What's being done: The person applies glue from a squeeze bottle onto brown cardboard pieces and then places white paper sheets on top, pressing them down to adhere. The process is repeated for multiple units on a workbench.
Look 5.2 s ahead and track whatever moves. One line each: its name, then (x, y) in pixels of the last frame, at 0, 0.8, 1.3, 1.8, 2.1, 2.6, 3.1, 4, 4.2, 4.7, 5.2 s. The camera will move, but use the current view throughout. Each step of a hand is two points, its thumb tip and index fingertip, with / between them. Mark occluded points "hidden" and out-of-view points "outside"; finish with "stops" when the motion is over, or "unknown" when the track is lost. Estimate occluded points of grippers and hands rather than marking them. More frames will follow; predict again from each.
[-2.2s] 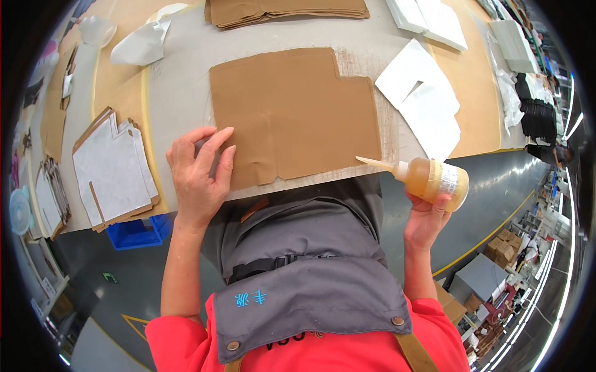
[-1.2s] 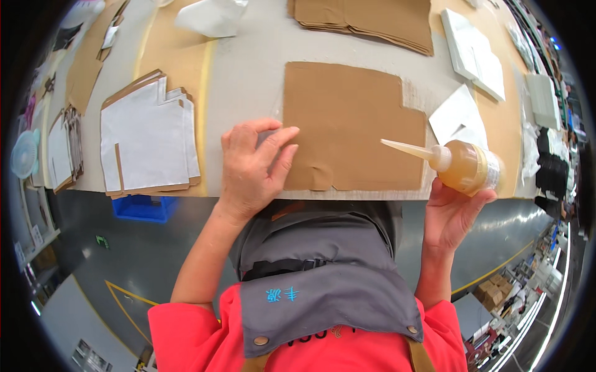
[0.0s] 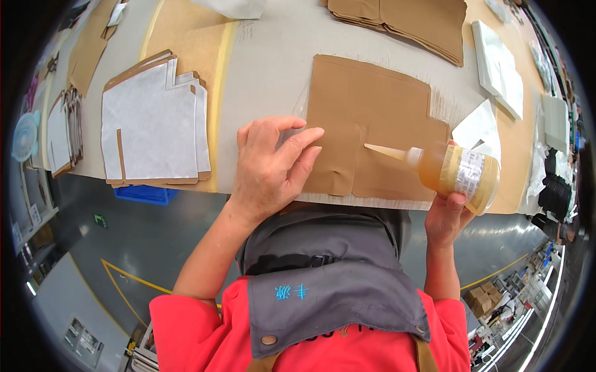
amber glue squeeze bottle: (456, 174) (474, 200) (451, 145) (441, 177) (434, 191) (421, 178) (433, 67) (415, 140) (408, 169) (464, 183) (516, 167)
left hand: (309, 150)/(316, 134) (310, 147)/(316, 132) (309, 150)/(315, 134) (308, 146)/(315, 132) (307, 145)/(316, 131) (292, 135)/(303, 118) (289, 135)/(299, 118) (289, 133)/(302, 117) (291, 132)/(302, 118) (283, 130)/(295, 114) (271, 131)/(284, 114)
right hand: (459, 196)/(476, 151) (491, 226)/(485, 180) (463, 164)/(459, 126) (452, 200)/(457, 149) (441, 218)/(450, 157) (441, 204)/(427, 146) (451, 79)/(433, 58) (432, 159)/(424, 115) (420, 197)/(418, 133) (487, 206)/(471, 158) (512, 160)/(524, 160)

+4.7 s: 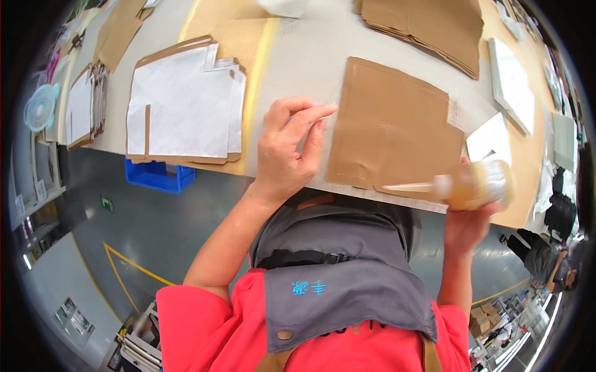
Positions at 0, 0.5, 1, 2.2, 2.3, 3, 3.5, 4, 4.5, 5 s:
amber glue squeeze bottle: (477, 185) (525, 179) (529, 176) stops
white paper sheet with slit and notch: (492, 149) (492, 149) (490, 166) (568, 196) (564, 167) (416, 149) (415, 135) stops
left hand: (314, 122)/(327, 108) (302, 123)/(315, 108) (297, 117)/(318, 102) (565, 213)/(556, 203) (566, 196)/(555, 182) (370, 134)/(361, 103) (369, 114)/(366, 91) (371, 112)/(366, 92) (370, 118)/(365, 99) (360, 117)/(345, 77)
right hand: (498, 207)/(483, 164) (521, 173)/(533, 174) (495, 129)/(499, 127) (523, 203)/(522, 165) (518, 195)/(500, 141) (455, 177)/(458, 155) (454, 164)/(457, 144) stops

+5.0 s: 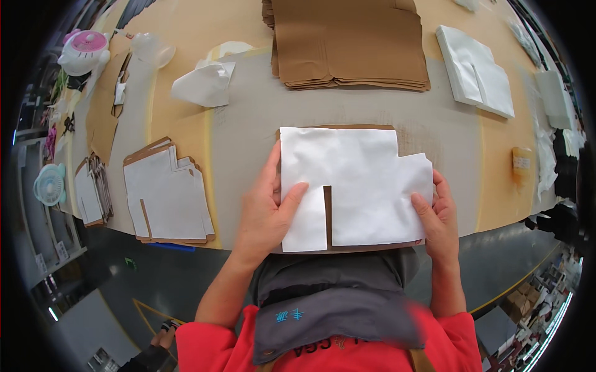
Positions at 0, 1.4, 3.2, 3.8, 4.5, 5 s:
white paper sheet with slit and notch: (355, 188) (356, 186) (345, 178) (348, 178) (352, 186) (352, 186)
left hand: (303, 184)/(285, 145) (308, 196)/(292, 155) (390, 199)/(411, 181) (398, 211)/(414, 186) (378, 192)/(397, 156) (314, 253)/(323, 214)
right hand: (414, 195)/(419, 168) (417, 193)/(422, 168) (417, 205)/(432, 177) (414, 234)/(421, 212) (399, 260)/(414, 222) unknown

